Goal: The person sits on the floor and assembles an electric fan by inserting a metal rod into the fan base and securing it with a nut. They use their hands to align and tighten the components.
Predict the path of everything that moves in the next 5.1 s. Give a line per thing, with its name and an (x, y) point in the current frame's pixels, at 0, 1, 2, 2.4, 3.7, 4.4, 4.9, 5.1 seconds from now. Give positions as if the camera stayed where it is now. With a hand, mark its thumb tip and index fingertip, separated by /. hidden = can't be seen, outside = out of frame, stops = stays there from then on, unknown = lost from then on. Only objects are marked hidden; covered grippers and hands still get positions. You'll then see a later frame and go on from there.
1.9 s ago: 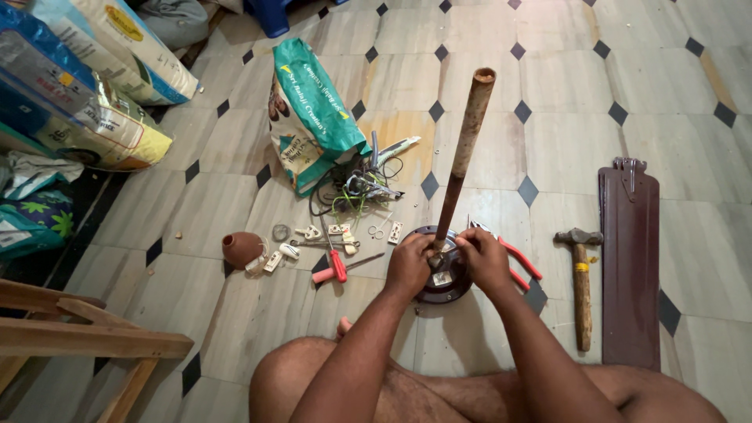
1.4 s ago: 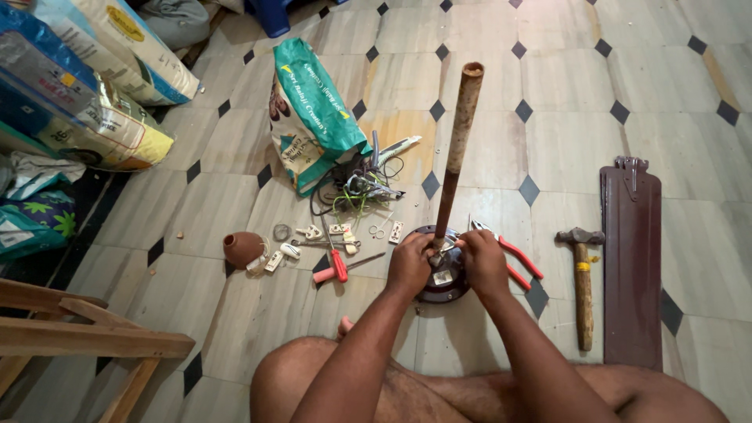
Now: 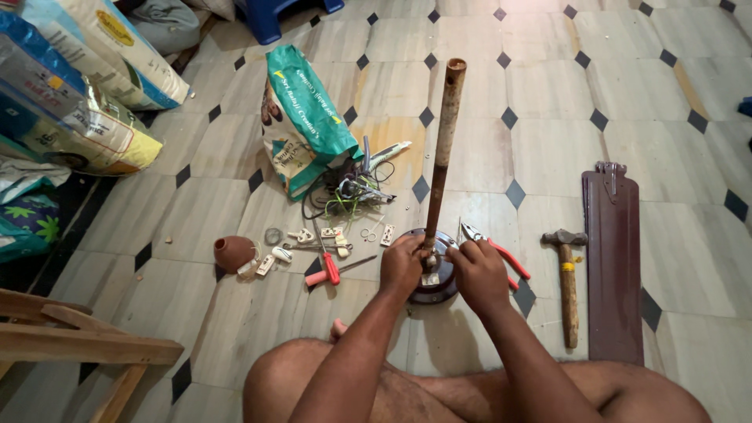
rusty metal rod: (443, 157) (455, 162) (450, 168) (448, 168) (433, 167) (429, 158) (423, 165) (415, 164)
small metal spanner: (447, 243) (443, 248) (442, 250) (442, 250) (438, 249) (426, 257) (426, 265) (427, 264)
right hand: (451, 258)/(449, 251) (453, 253)/(449, 246) (450, 251)/(449, 244) (449, 253)/(448, 248) (451, 256)/(444, 249) (432, 260)/(431, 270) (430, 268)/(428, 271) (427, 264)/(428, 260)

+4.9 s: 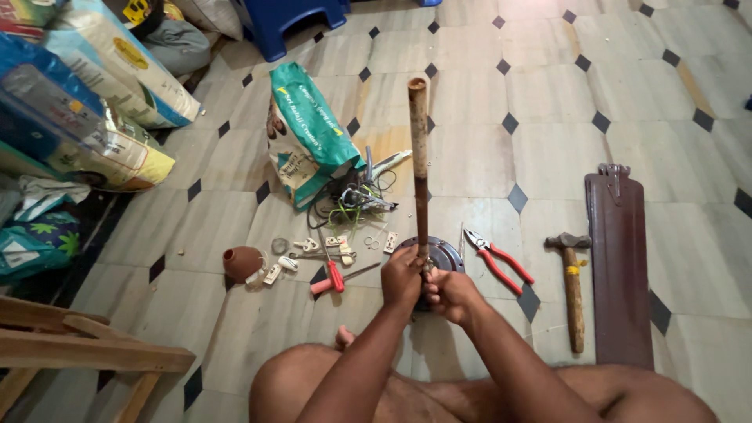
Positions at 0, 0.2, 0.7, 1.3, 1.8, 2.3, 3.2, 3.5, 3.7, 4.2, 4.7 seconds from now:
rusty metal rod: (421, 174) (412, 173) (420, 173) (430, 171) (431, 175) (428, 174) (440, 170) (435, 171) (429, 169) (415, 164) (418, 164)
small metal spanner: (428, 273) (428, 271) (430, 267) (432, 262) (435, 264) (438, 265) (438, 251) (437, 255) (437, 257) (436, 262) (424, 273)
right hand: (432, 275)/(430, 279) (429, 271)/(429, 268) (439, 262)/(447, 264) (432, 273)/(440, 259) (439, 272)/(435, 264) (440, 264)/(439, 264) (447, 261)/(441, 257) (443, 259)/(442, 253) (448, 264)/(445, 256) (438, 262)/(438, 258) (428, 278)/(429, 282)

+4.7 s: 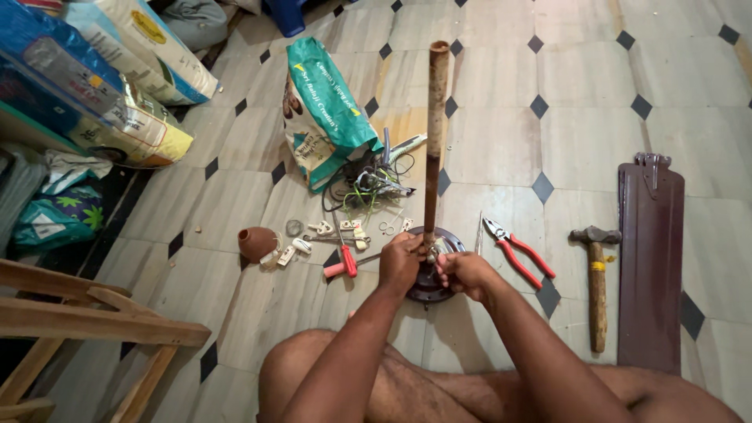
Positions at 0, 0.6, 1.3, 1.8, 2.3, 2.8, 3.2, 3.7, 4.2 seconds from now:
rusty metal rod: (434, 147) (427, 148) (442, 158) (432, 169) (450, 174) (457, 163) (464, 165) (467, 166) (374, 123)
left hand: (423, 243)/(432, 239) (429, 239)/(431, 244) (437, 248)/(440, 238) (437, 246)/(439, 238) (437, 250)/(442, 241) (445, 249)/(439, 239) (450, 250)/(441, 240) (448, 250)/(443, 240) (432, 229)/(432, 222)
right hand: (439, 264)/(441, 268) (435, 262)/(431, 270) (452, 253)/(454, 257) (458, 261)/(454, 255) (475, 245)/(473, 244) (481, 240)/(483, 244) (482, 241)/(483, 246) stops

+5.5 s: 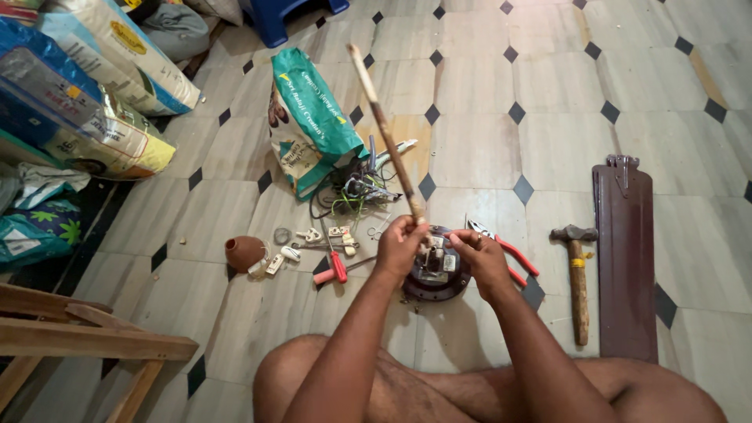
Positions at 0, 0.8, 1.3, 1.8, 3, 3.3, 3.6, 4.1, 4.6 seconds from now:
rusty metal rod: (387, 137) (405, 118) (499, 145) (481, 135) (511, 137) (512, 135) (517, 139) (505, 146) (485, 144)
left hand: (424, 226)/(423, 226) (428, 239)/(428, 230) (433, 237)/(437, 226) (444, 264)/(441, 234) (425, 257)/(434, 242) (434, 262)/(435, 242) (427, 263)/(433, 242) (429, 258)/(431, 245) (432, 257)/(430, 245)
right hand: (455, 240)/(450, 239) (447, 241)/(447, 242) (444, 237)/(441, 218) (448, 233)/(447, 223) (454, 229)/(449, 219) (455, 227)/(450, 218) (457, 227)/(452, 218) (449, 231)/(442, 221) (446, 234)/(438, 223)

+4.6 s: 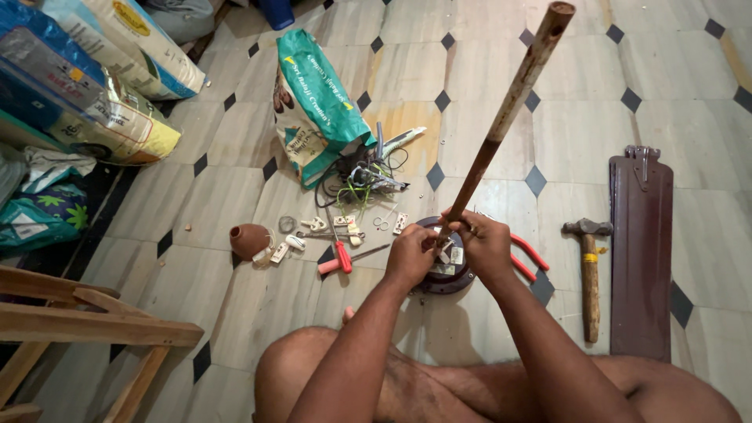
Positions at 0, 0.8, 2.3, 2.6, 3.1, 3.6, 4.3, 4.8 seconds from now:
rusty metal rod: (497, 132) (462, 134) (452, 156) (438, 158) (431, 148) (428, 152) (440, 153) (442, 154)
right hand: (454, 225)/(446, 213) (447, 228)/(440, 215) (459, 240)/(455, 236) (457, 239)/(458, 234) (454, 241)/(455, 236) (449, 249)/(446, 248) (454, 233)/(458, 242) (457, 243)/(456, 238)

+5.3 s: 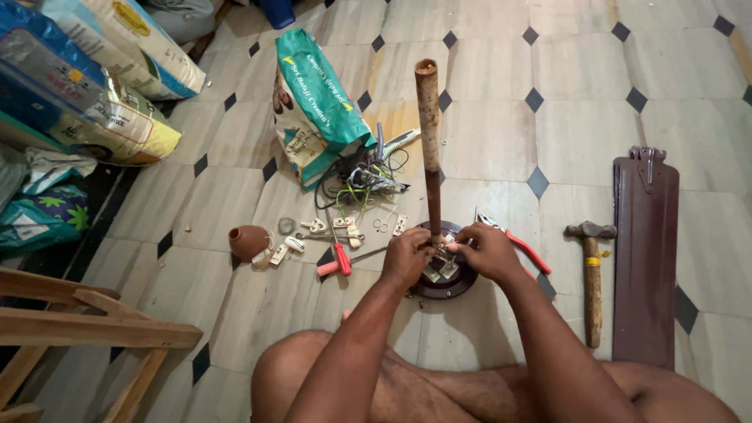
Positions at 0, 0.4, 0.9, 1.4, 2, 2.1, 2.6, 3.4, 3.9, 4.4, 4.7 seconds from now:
rusty metal rod: (431, 154) (449, 163) (455, 162) (461, 155) (464, 156) (463, 156) (457, 160) (458, 154) (454, 155) (449, 153) (443, 151)
small metal spanner: (448, 244) (449, 245) hidden hidden hidden hidden hidden (470, 244) (459, 251) (458, 251) (452, 253)
left hand: (433, 251)/(436, 235) (432, 251)/(439, 238) (434, 248)/(439, 236) (433, 246)/(441, 234) (435, 245)/(442, 234) (435, 245)/(443, 236) (434, 248)/(441, 235) (446, 254)/(425, 248) (444, 246)/(441, 234) stops
right hand: (451, 249)/(460, 243) (449, 248)/(456, 244) (455, 244)/(452, 237) (470, 232)/(469, 233) (449, 251)/(447, 246) (451, 254)/(446, 246) (451, 255)/(449, 247) (490, 237)/(482, 236) (462, 256)/(463, 256) (465, 253)/(470, 256) (458, 255)/(462, 256)

